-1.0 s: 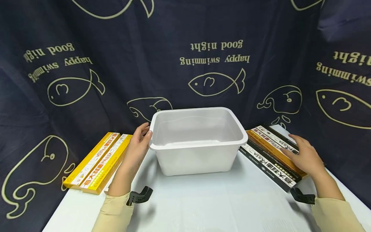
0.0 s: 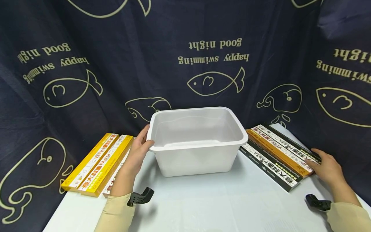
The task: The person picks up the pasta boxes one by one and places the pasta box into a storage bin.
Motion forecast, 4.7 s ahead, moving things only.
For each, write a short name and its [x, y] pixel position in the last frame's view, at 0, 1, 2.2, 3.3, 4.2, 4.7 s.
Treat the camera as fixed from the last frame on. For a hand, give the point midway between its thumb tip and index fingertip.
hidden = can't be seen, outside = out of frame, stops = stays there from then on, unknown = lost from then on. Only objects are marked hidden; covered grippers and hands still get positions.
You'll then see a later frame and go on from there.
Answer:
black pasta box: [288, 142] hidden [291, 141] [292, 135] [283, 118] [273, 113]

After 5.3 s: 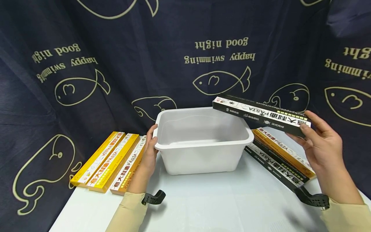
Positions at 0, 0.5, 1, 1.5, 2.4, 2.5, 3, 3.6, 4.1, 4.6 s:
black pasta box: [260, 114] [248, 117] [238, 121] [229, 123] [219, 131] [217, 133] [213, 136] [213, 137] [211, 139] hidden
right hand: [305, 119] [292, 119] [281, 118] [269, 116] [250, 118] [248, 118] [239, 118] [231, 124] [226, 131] [226, 129]

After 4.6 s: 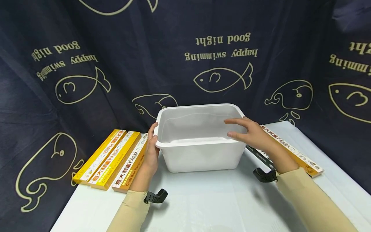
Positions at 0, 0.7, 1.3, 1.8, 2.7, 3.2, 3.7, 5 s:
right hand: [228, 127] [243, 117] [291, 126] [297, 147] [301, 157] [309, 164] [310, 164] [316, 138]

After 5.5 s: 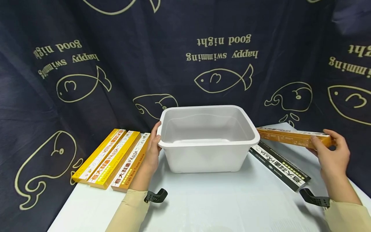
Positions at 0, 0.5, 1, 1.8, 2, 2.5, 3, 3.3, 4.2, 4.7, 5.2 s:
orange-brown pasta box: [293, 137] [292, 132] [291, 120] [283, 108] [276, 107] [257, 110] [243, 114] [232, 114] [217, 124] [214, 128] [214, 129]
right hand: [320, 135] [323, 132] [326, 123] [323, 111] [318, 108] [297, 108] [278, 106] [265, 106] [240, 111] [235, 114] [235, 114]

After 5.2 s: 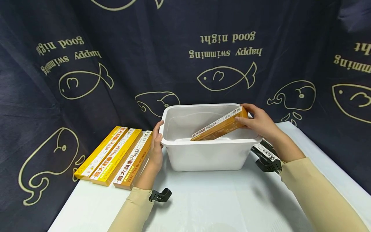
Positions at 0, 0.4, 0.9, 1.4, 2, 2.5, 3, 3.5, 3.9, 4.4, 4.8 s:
orange-brown pasta box: [217, 127] [211, 129] [207, 130] [209, 134] [204, 137] stops
right hand: [238, 112] [235, 115] [232, 117] [234, 116] [238, 114] [244, 112] [250, 112] [259, 115] [264, 122] [268, 129] [273, 136]

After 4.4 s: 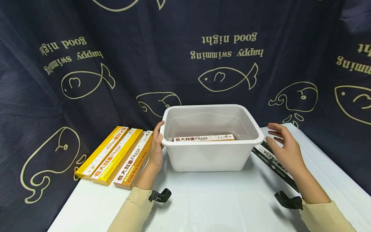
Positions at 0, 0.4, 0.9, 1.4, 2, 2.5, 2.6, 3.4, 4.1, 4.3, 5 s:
black pasta box: [272, 162] [272, 162] [272, 162] [272, 162] [272, 162] [276, 160] [276, 161] [277, 159] [280, 155] [281, 154] [284, 148]
right hand: [269, 130] [274, 138] [279, 145] [282, 154] [285, 162] [288, 167] [288, 168] [292, 166] [295, 157] [295, 156] [301, 149]

